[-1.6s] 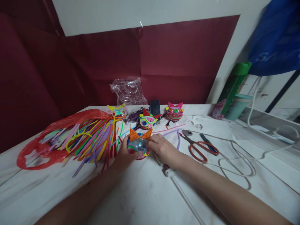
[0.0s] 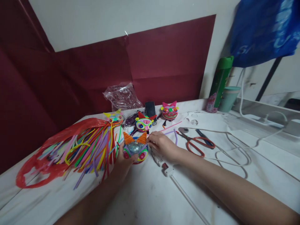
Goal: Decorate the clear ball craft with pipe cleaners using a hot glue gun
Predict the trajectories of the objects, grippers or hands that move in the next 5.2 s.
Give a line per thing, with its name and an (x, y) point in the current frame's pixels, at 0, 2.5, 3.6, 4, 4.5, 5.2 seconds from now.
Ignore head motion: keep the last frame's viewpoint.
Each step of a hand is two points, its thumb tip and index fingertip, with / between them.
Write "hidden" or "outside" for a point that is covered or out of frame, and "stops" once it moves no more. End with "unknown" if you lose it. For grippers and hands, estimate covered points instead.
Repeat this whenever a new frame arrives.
clear ball craft with orange ears: (135, 149) (133, 148) (135, 151) (136, 152) (133, 150) (129, 147)
long purple pipe cleaner: (166, 133) hidden (165, 143) (165, 141) (154, 132) (157, 143)
left hand: (137, 153)/(128, 141) (133, 154)/(124, 142) (137, 158)/(127, 143) (138, 158)/(128, 143) (131, 152)/(126, 143) (131, 154)/(120, 141)
right hand: (147, 143)/(147, 145) (149, 146)/(148, 148) (143, 153)/(143, 156) (145, 152)/(144, 155) (148, 142)/(142, 142) (137, 155)/(140, 154)

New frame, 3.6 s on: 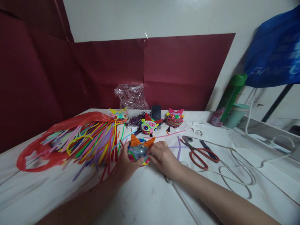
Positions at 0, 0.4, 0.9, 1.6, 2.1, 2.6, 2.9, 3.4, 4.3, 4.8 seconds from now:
clear ball craft with orange ears: (140, 151) (141, 152) (138, 150) (135, 146) (132, 144) (132, 144) (133, 144) (136, 146) (138, 149) (138, 148)
white hot glue gun: (167, 178) (167, 178) (167, 178) (167, 178) (167, 178) (167, 178) (166, 168) (173, 160) (167, 167) (169, 164)
long purple pipe cleaner: (172, 148) (172, 146) (164, 135) (165, 147) (159, 141) (159, 140) (159, 141) (162, 145) stops
left hand: (141, 158)/(132, 142) (142, 158)/(133, 142) (136, 151)/(131, 141) (136, 153)/(126, 138) (135, 150)/(123, 137) (135, 149)/(123, 136) (135, 149)/(123, 137) (138, 152)/(127, 138) (139, 154)/(129, 139) (139, 154)/(129, 138)
right hand: (148, 154)/(148, 157) (150, 153)/(149, 157) (157, 144)/(151, 143) (146, 155)/(147, 154) (148, 151)/(151, 152) unknown

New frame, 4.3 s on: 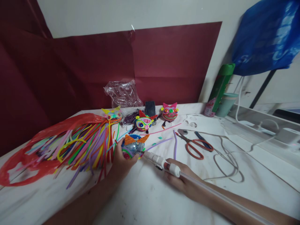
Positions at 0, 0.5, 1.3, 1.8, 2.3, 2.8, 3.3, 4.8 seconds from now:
white hot glue gun: (162, 164) (164, 160) (166, 159) (165, 159) (166, 158) (166, 155) (167, 158) (164, 163)
right hand: (166, 171)/(169, 176) (168, 170)/(169, 174) (169, 169)/(167, 173) (168, 169)/(166, 174) (168, 167)/(165, 173) (167, 165)/(165, 171) (167, 167)/(164, 174) (168, 171)/(167, 176)

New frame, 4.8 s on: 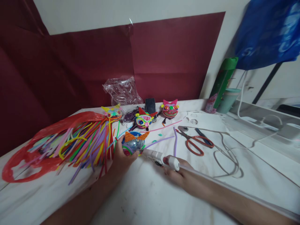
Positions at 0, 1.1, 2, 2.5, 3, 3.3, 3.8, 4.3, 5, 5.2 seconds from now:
white hot glue gun: (161, 159) (162, 160) (164, 154) (163, 156) (161, 159) (161, 159) (164, 152) (164, 152) (162, 157) hidden

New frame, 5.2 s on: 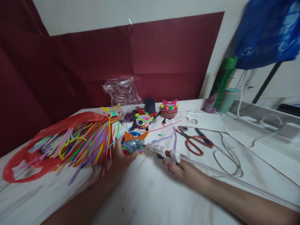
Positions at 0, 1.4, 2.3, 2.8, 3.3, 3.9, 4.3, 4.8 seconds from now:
long purple pipe cleaner: (158, 141) (148, 145) (143, 143) hidden hidden hidden hidden hidden
left hand: (136, 149)/(124, 136) (134, 149)/(125, 136) (134, 149)/(125, 136) (135, 150)/(127, 136) (134, 149)/(127, 136) (135, 150)/(127, 137) (133, 145)/(130, 139) (136, 148)/(128, 140)

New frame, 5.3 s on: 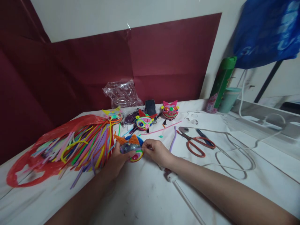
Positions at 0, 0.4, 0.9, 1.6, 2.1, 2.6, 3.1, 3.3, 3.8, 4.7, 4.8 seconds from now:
white hot glue gun: (166, 171) (166, 171) (166, 171) (166, 171) (163, 165) (168, 158) (157, 156) (157, 156) (158, 155) stops
long purple pipe cleaner: hidden hidden hidden (145, 137) (150, 134) (151, 137) (154, 139) stops
left hand: (135, 150)/(129, 142) (134, 148)/(130, 144) (136, 150)/(128, 144) (128, 147)/(124, 139) (127, 149)/(122, 141) (128, 147)/(123, 137) (130, 149)/(125, 138) stops
right hand: (144, 149)/(143, 152) (145, 149)/(144, 152) (145, 150)/(143, 153) (153, 136)/(152, 140) (181, 172)/(167, 163) (174, 164)/(172, 166) (161, 164)/(159, 165) (161, 164)/(158, 166) (161, 163)/(159, 164) stops

